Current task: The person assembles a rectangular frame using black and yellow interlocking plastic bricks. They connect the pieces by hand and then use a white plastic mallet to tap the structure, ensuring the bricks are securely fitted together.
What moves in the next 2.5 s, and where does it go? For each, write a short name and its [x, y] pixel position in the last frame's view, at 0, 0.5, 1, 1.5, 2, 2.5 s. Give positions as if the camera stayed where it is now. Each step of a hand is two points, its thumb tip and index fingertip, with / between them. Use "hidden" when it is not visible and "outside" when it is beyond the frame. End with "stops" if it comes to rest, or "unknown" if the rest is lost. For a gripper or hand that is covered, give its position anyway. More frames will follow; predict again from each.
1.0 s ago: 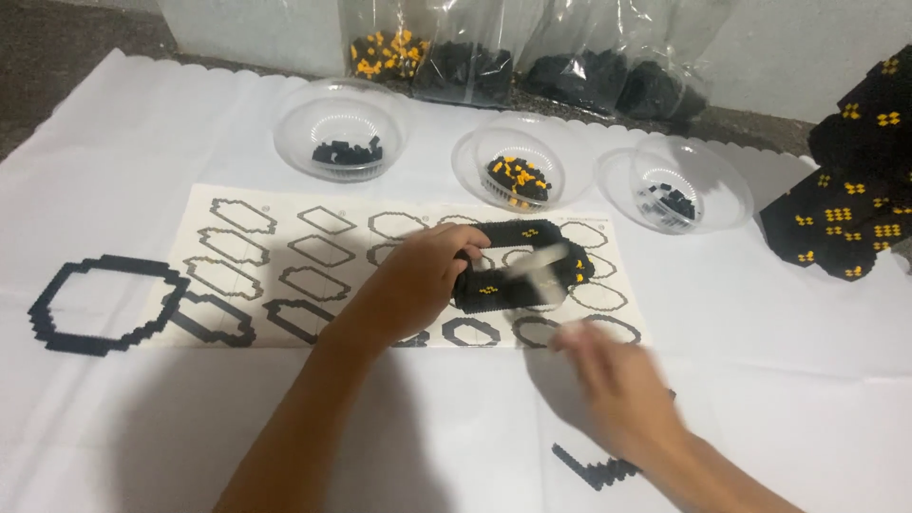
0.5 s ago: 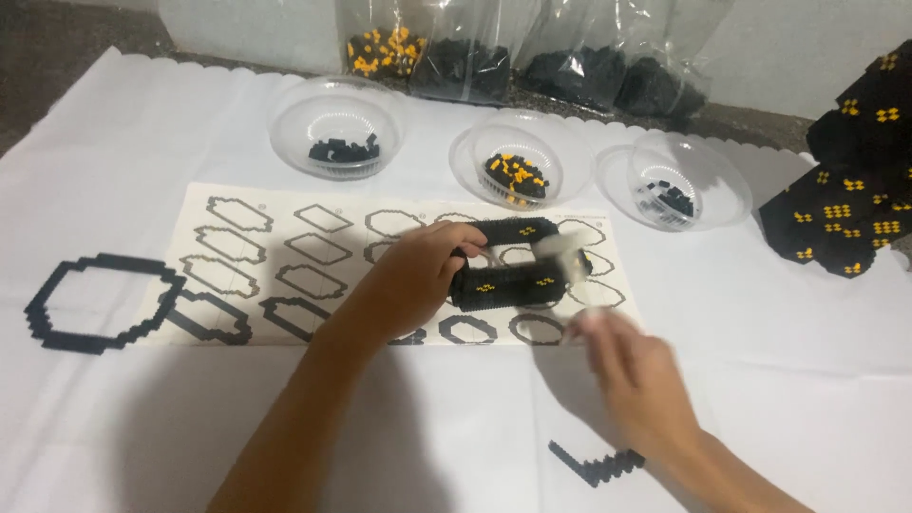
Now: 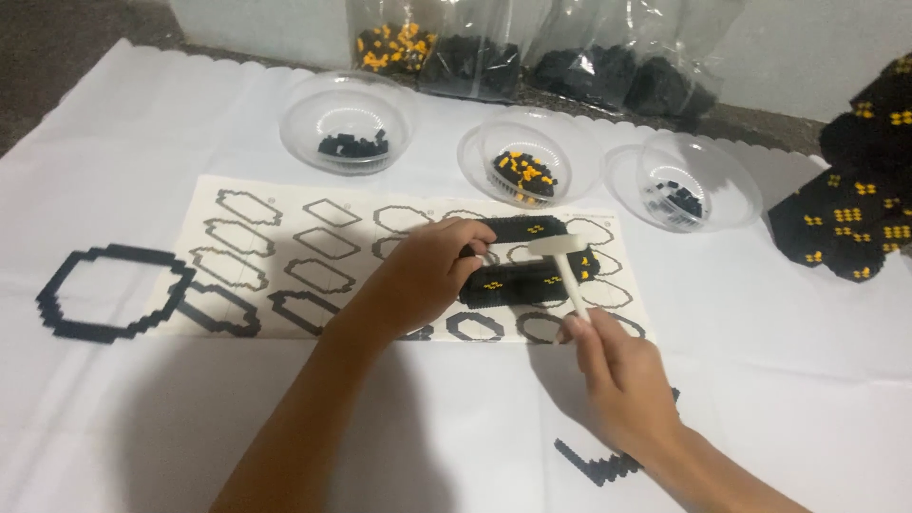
white plastic mallet: [569, 276] [534, 300] [532, 300] [542, 292] [581, 265] [588, 277]
left hand: [471, 253]/[491, 240] [469, 253]/[489, 240] [471, 253]/[491, 239] [472, 254]/[491, 238] [475, 255]/[488, 239] [495, 298]/[498, 252]
right hand: [580, 322]/[562, 351] [550, 344]/[553, 360] [557, 335]/[560, 364] [570, 335]/[571, 364] [600, 308]/[609, 358] [596, 323]/[592, 360]

